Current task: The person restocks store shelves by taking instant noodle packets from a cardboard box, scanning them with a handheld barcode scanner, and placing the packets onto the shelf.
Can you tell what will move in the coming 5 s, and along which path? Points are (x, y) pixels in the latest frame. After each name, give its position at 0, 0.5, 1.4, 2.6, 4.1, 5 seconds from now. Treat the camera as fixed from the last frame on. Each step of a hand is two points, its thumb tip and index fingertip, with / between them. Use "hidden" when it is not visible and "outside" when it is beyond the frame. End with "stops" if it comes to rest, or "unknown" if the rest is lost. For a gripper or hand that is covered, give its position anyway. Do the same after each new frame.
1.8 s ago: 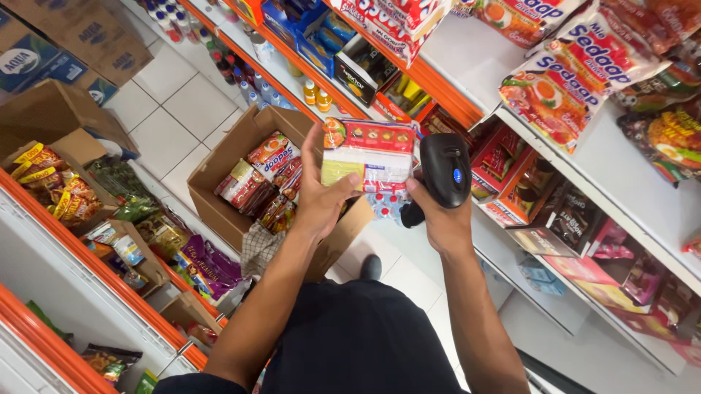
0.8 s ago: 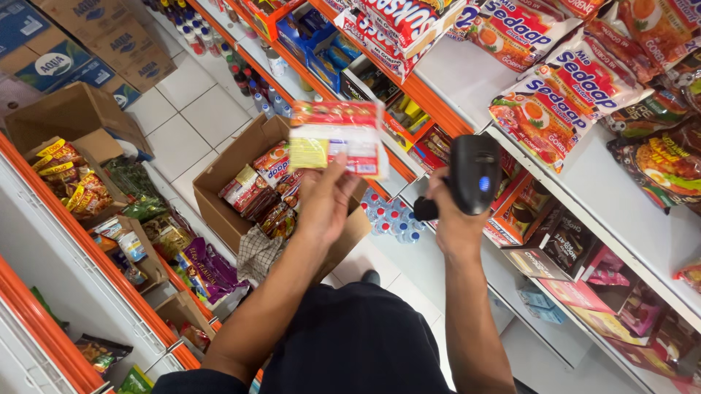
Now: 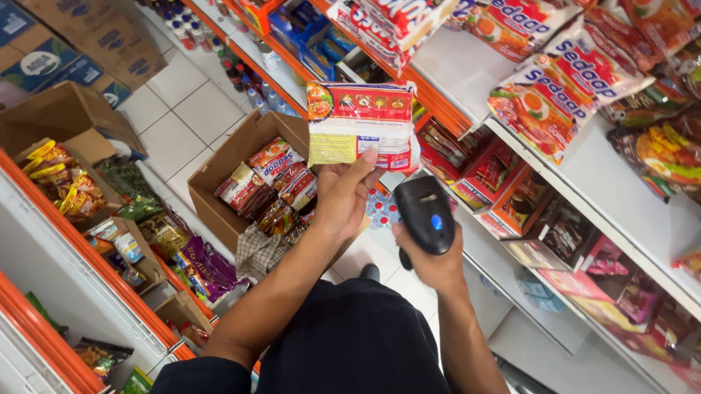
black handheld barcode scanner: (425, 214) (446, 212) (568, 166) (467, 199) (350, 210) (361, 205)
Mie Sedaap noodle packet: (361, 126) (377, 123) (529, 95) (586, 86) hidden hidden
Mie Sedaap noodle packet: hidden hidden hidden hidden (340, 195) (331, 183)
left hand: (370, 156)/(365, 134) (394, 156)/(380, 126) (529, 120)/(562, 87) (370, 190)/(372, 185) (333, 210)/(326, 197) (322, 195)/(316, 181)
right hand: (395, 228)/(405, 216) (413, 221)/(422, 201) (539, 170)/(568, 168) (443, 208)/(456, 197) (338, 221)/(341, 221) (347, 216)/(350, 216)

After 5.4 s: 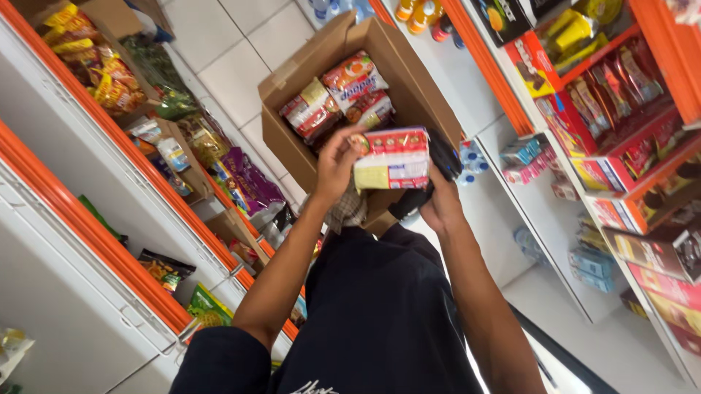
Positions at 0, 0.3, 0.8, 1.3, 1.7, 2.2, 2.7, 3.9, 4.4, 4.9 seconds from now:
black handheld barcode scanner: (441, 159) (474, 164) (491, 182) (521, 182) (517, 184) (504, 166) (488, 184) (482, 190) (449, 205) (515, 196)
Mie Sedaap noodle packet: (391, 159) (404, 156) (426, 151) (441, 151) (430, 162) (447, 200) (447, 211) (427, 157) (451, 163) (476, 174)
left hand: (361, 143)/(364, 125) (396, 150)/(371, 108) (422, 146)/(400, 105) (426, 142)/(408, 101) (420, 157)/(410, 108) (452, 182)/(442, 179) (449, 179)/(452, 174) (407, 139)/(413, 142) (417, 141)/(414, 157) (439, 168)/(439, 171)
right hand: (429, 160)/(420, 151) (453, 173)/(459, 152) (452, 192)/(469, 180) (478, 184)/(497, 174) (477, 192)/(495, 175) (469, 192)/(481, 170) (459, 211)/(484, 163) (461, 199)/(462, 194) (426, 218)/(440, 199) (501, 194)/(499, 183)

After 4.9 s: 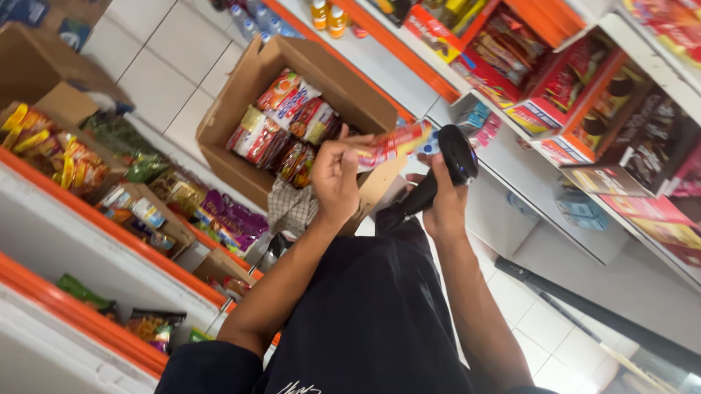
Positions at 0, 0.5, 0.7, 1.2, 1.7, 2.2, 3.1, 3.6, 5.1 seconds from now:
black handheld barcode scanner: (455, 156) (494, 140) (558, 141) (633, 91) outside outside outside outside (340, 99)
Mie Sedaap noodle packet: (391, 146) (432, 132) (482, 116) (610, 21) outside outside hidden outside hidden
left hand: (353, 150)/(358, 153) (390, 147)/(390, 149) (442, 140)/(436, 101) (552, 47)/outside outside outside outside outside (232, 44)/(243, 47)
right hand: (438, 159)/(438, 149) (453, 158)/(471, 135) (491, 161)/(526, 135) (588, 91)/(629, 49) outside outside outside outside (330, 111)/(333, 114)

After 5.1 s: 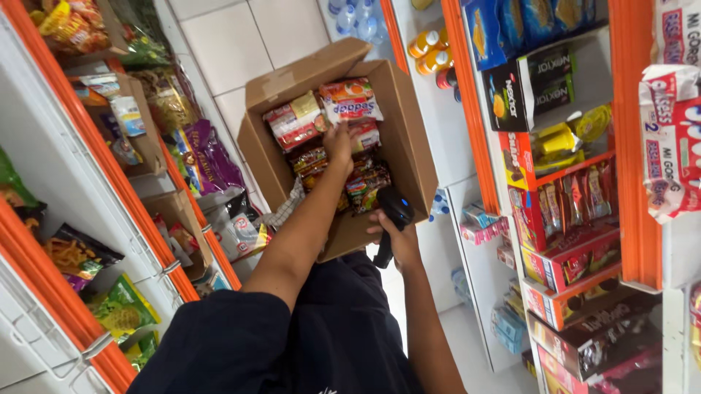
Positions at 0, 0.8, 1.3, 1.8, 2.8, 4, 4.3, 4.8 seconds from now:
black handheld barcode scanner: (394, 209) (439, 202) (516, 252) (562, 314) (566, 315) (575, 331) (567, 324) (557, 331)
Mie Sedaap noodle packet: (350, 102) (411, 164) (446, 258) (470, 229) (471, 228) (478, 225) (471, 222) (472, 228)
left hand: (344, 100)/(348, 101) (378, 179)/(378, 190) (416, 291)/(427, 290) (468, 281)/(470, 226) (475, 288)/(472, 248) (482, 282)/(486, 255) (472, 266)/(477, 248) (477, 283)/(482, 256)
right hand: (381, 214)/(378, 211) (440, 204)/(416, 198) (539, 283)/(494, 240) (515, 317)/(532, 292) (514, 315)/(531, 299) (512, 315)/(542, 313) (502, 312)/(530, 307) (497, 318)/(526, 313)

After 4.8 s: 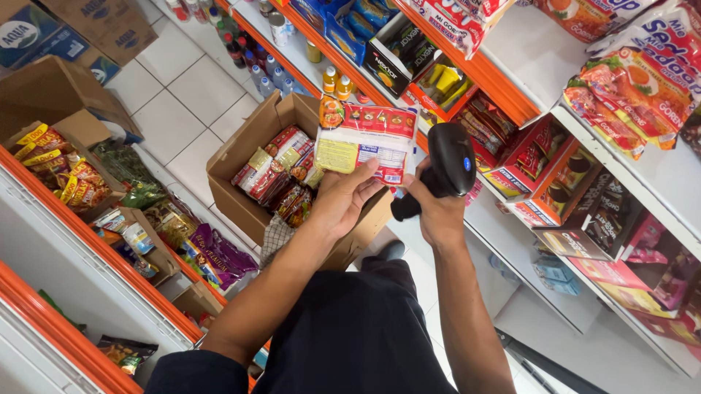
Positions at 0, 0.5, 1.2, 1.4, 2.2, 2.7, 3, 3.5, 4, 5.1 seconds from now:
black handheld barcode scanner: (450, 160) (449, 163) (408, 212) (407, 212) (493, 195) (619, 172) (689, 119) outside outside outside
Mie Sedaap noodle packet: (366, 140) (369, 144) (362, 128) (360, 130) (427, 178) (531, 152) (590, 77) outside outside outside
left hand: (371, 163)/(371, 148) (365, 160)/(371, 153) (364, 150)/(370, 142) (362, 151)/(367, 144) (415, 196)/(424, 158) (505, 163)/(536, 107) (569, 67)/(583, 27) outside outside outside
right hand: (404, 180)/(421, 163) (402, 184)/(417, 170) (385, 227)/(390, 225) (383, 226)/(388, 229) (448, 207)/(477, 177) (553, 175)/(589, 150) (633, 112)/(650, 110) outside outside outside

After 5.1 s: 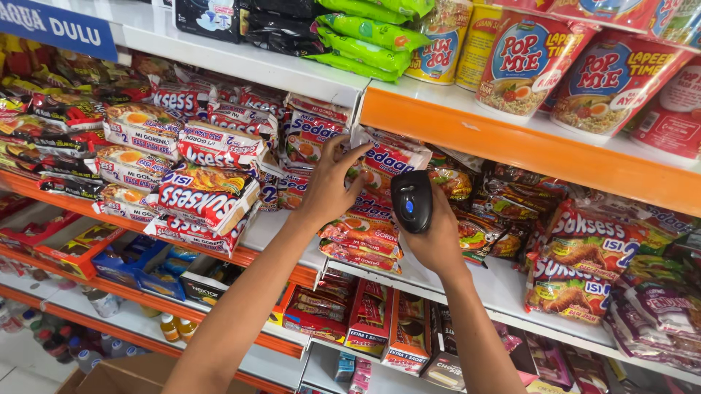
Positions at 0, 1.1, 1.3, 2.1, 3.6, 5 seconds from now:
black handheld barcode scanner: (412, 200) (395, 197) (394, 202) (325, 337) (234, 392) (316, 342)
Mie Sedaap noodle packet: (386, 170) (376, 162) (376, 168) (365, 196) hidden hidden
Mie Sedaap noodle packet: hidden hidden hidden hidden (183, 377) (253, 333)
left hand: (364, 177)/(370, 145) (360, 183)/(355, 143) (359, 186)/(352, 146) (283, 313)/(286, 305) (184, 385)/(168, 392) (242, 352)/(248, 335)
right hand: (393, 213)/(417, 178) (381, 214)/(395, 196) (378, 219)/(400, 185) (312, 346)/(319, 319) outside (292, 362)/(303, 343)

